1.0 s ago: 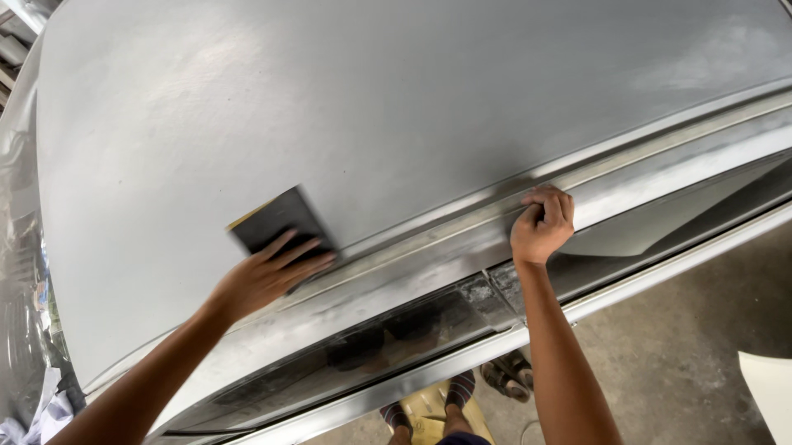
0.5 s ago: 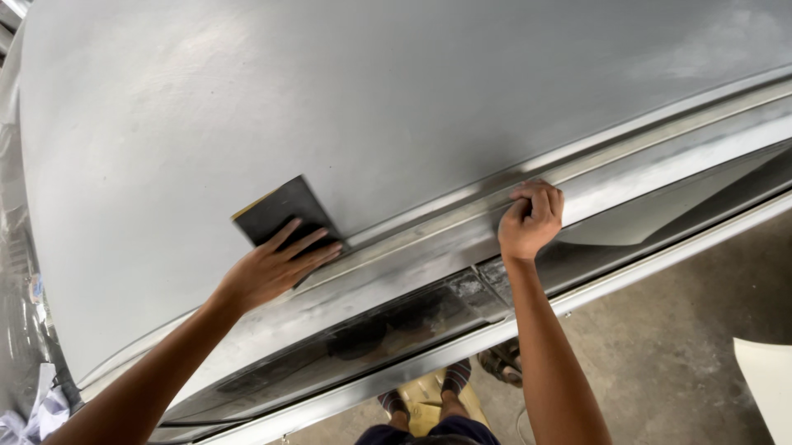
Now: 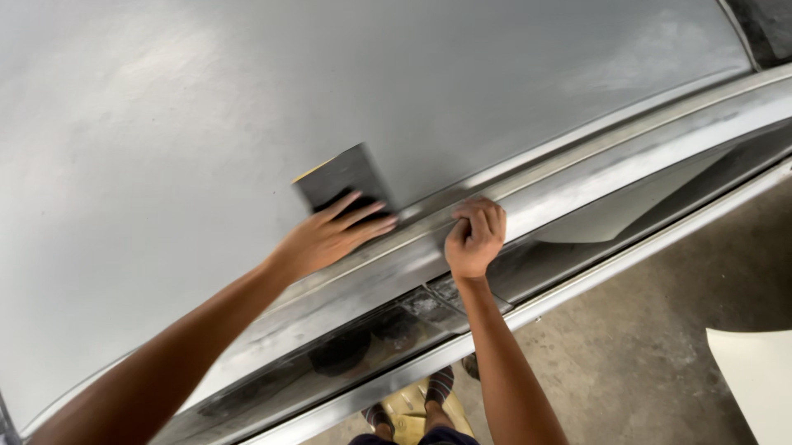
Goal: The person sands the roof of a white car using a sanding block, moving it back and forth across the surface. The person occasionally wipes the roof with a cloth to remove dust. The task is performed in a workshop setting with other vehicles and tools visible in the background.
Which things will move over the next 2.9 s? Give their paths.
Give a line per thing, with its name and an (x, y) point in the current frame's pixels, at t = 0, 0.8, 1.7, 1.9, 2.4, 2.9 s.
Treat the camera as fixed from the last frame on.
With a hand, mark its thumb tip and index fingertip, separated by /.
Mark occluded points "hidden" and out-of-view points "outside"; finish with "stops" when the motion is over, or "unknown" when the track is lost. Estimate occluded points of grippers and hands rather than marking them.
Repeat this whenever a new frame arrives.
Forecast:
black and yellow sanding block: (343, 192) (378, 166) (429, 140) (436, 138) (385, 168) (415, 149)
left hand: (342, 245)/(380, 231) (383, 217)/(407, 203) (425, 190)/(468, 180) (433, 194)/(471, 178) (396, 223)/(438, 199) (420, 201)/(456, 188)
right hand: (474, 218)/(458, 214) (462, 217)/(454, 216) (537, 187)/(564, 153) (542, 191)/(565, 157) (537, 195)/(560, 162) (537, 193)/(559, 160)

